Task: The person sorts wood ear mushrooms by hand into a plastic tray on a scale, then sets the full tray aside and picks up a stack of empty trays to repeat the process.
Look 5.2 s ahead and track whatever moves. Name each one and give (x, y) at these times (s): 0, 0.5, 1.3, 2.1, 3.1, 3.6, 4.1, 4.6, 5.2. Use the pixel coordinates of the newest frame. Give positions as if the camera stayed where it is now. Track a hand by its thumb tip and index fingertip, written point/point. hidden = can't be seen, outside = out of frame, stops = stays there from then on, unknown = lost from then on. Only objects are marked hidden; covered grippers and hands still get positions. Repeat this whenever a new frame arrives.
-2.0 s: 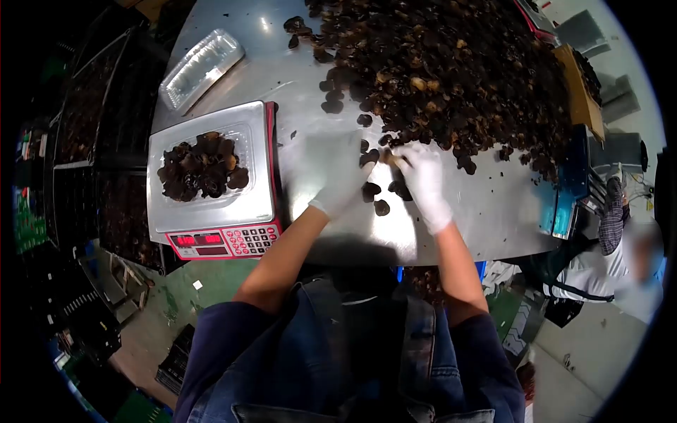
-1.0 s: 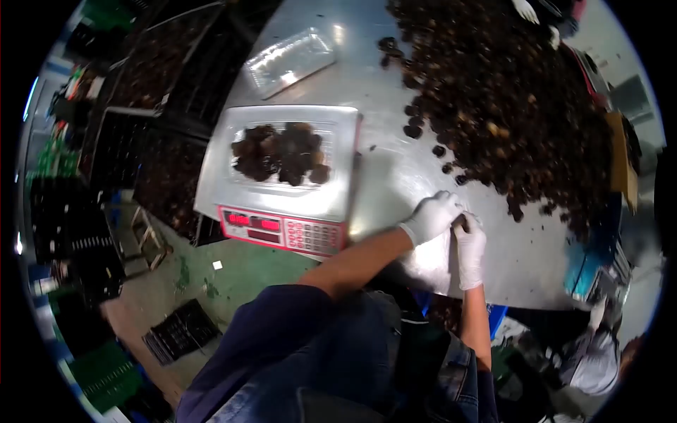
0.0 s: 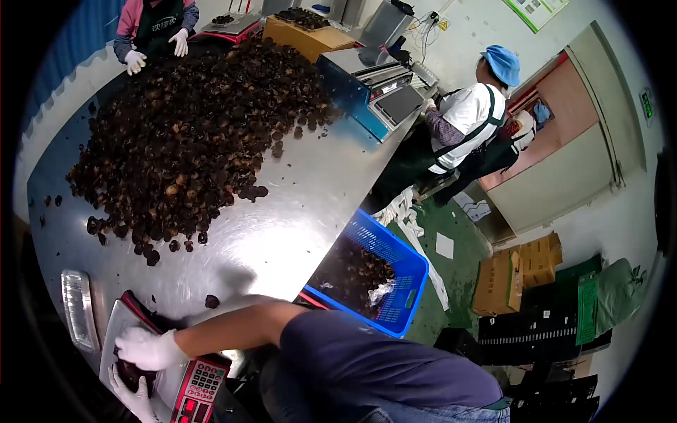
clear plastic tray: (137, 366) (137, 366) (137, 366) (137, 366) (137, 366) (137, 366) (137, 366) (135, 371) (163, 310)
left hand: (141, 374)/(116, 365) (139, 372)/(108, 365) (234, 306)/(205, 294) (224, 307)/(214, 295) (150, 398)/(137, 404) (116, 364)/(116, 364) (266, 321)/(254, 297) (131, 387)/(117, 406) (157, 330)/(118, 330)
right hand: (139, 361)/(132, 354) (251, 316)/(233, 294) (356, 265)/(364, 249) (258, 306)/(245, 285) (144, 356)/(139, 351) (236, 281)/(229, 271) (236, 297)/(223, 290) (136, 335)/(136, 322) (201, 273)/(198, 267)

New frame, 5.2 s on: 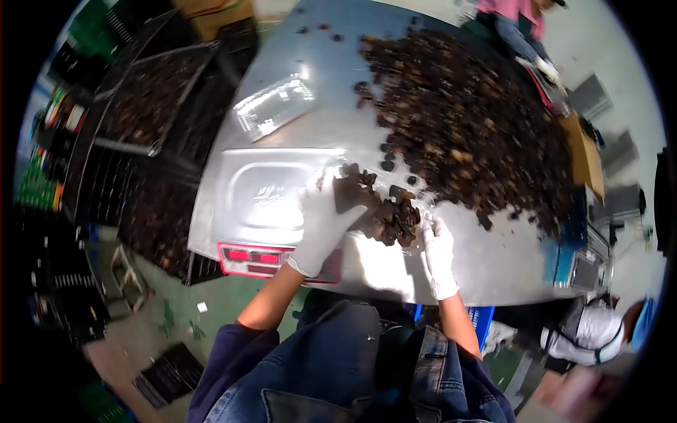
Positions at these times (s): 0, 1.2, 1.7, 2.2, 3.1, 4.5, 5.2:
clear plastic tray: (379, 207) (536, 277) (530, 272) (526, 276) stops
clear plastic tray: hidden hidden hidden hidden (278, 107) (281, 197) (281, 197)
left hand: (360, 210)/(330, 168) (325, 105)/(324, 89) (278, 111)/(273, 110) (283, 115)/(283, 109) (282, 109)/(283, 111) (411, 244)/(407, 211) (423, 248)/(427, 226)
right hand: (424, 224)/(423, 217) (537, 229)/(541, 221) (519, 262)/(523, 258) (405, 258)/(417, 234) (390, 238)/(387, 232) (451, 220)/(463, 204) (451, 246)/(461, 227)

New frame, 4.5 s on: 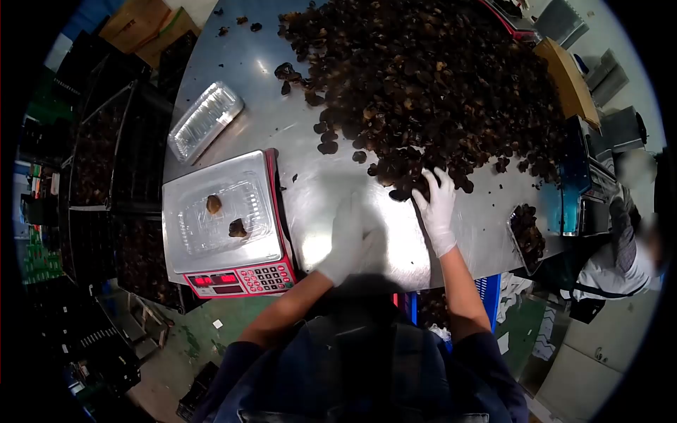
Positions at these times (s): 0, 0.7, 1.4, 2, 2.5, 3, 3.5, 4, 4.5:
handful of wood ear mushrooms: hidden (414, 210) (401, 210) (402, 215) (409, 224) (418, 220) (423, 218) (369, 196) (228, 209)
left hand: (373, 230)/(357, 195) (389, 232)/(386, 207) (392, 231)/(361, 191) (395, 232)/(365, 189) (388, 261)/(376, 219) (402, 248)/(392, 194) (418, 228)/(424, 198) (352, 215)/(346, 183) (214, 238)/(192, 202)
right hand: (417, 192)/(426, 171) (424, 222)/(431, 198) (395, 229)/(395, 212) (428, 195)/(435, 177) (424, 238)/(427, 219) (419, 254)/(443, 199) (421, 229)/(425, 204) (359, 210)/(353, 183) (227, 234)/(206, 202)

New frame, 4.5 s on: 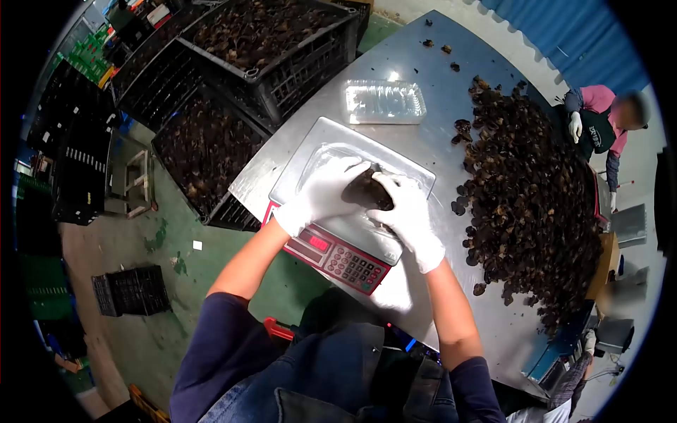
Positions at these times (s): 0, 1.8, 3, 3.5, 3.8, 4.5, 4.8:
clear plastic tray: (358, 187) (358, 187) (358, 189) (356, 190) (377, 205) (505, 362) (513, 368)
handful of wood ear mushrooms: (367, 190) (347, 189) (359, 189) (356, 192) (377, 205) (504, 362) (512, 368)
left hand: (357, 207)/(369, 165) (481, 271)/(482, 267) (326, 170)/(322, 140) (300, 156)/(297, 142) (339, 178)/(337, 165) (518, 343)/(522, 338) (527, 345)/(529, 335)
right hand: (373, 214)/(378, 175) (481, 301)/(488, 291) (399, 218)/(416, 189) (428, 212)/(446, 197) (424, 226)/(437, 215) (505, 389)/(506, 383) (502, 395)/(502, 394)

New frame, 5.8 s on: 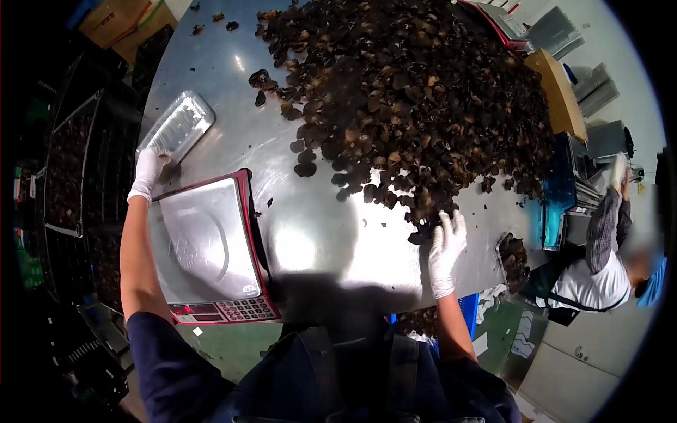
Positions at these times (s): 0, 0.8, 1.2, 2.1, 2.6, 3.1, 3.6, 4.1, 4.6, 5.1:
clear plastic tray: hidden (176, 132) (147, 128) (196, 250) stops
left hand: (166, 160)/(166, 154) (169, 156)/(169, 152) (143, 170)/(140, 167) (350, 207)/(350, 186) (331, 187)/(331, 185) (340, 223)/(340, 221) (386, 231)/(390, 214) (357, 237)/(362, 216) (362, 223)/(361, 199) (380, 251)/(387, 231)
right hand: (439, 228)/(444, 214) (381, 228)/(383, 217) (390, 283)/(417, 260) (378, 254)/(374, 244) (421, 256)/(420, 249) (363, 212)/(360, 210) (427, 239)/(443, 217) (417, 253)/(427, 239) (448, 292)/(454, 279) (402, 244)/(406, 230)

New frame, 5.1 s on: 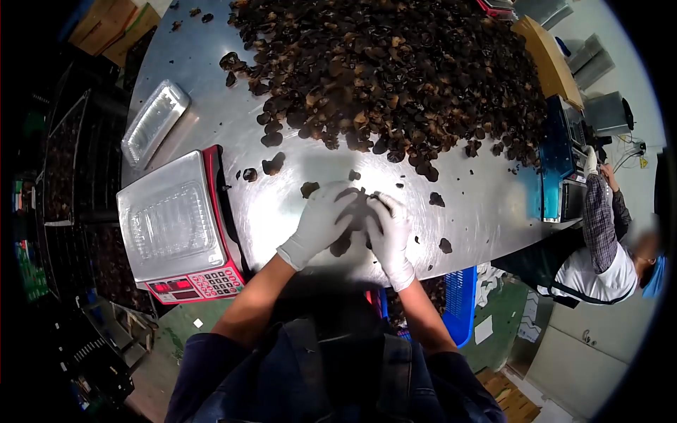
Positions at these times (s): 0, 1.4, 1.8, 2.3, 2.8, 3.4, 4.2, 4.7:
left hand: (349, 217)/(355, 195) (341, 189)/(341, 176) (353, 179)/(355, 170) (414, 304)/(418, 301) (351, 235)/(350, 208) (312, 200)/(305, 180) (343, 184)/(345, 171) (348, 241)/(334, 183)
right hand: (375, 211)/(377, 194) (457, 247)/(461, 232) (424, 207)/(429, 194) (474, 277)/(491, 270) (446, 259)/(452, 249) (426, 283)/(430, 270) (400, 145)/(405, 138) (373, 237)/(399, 181)

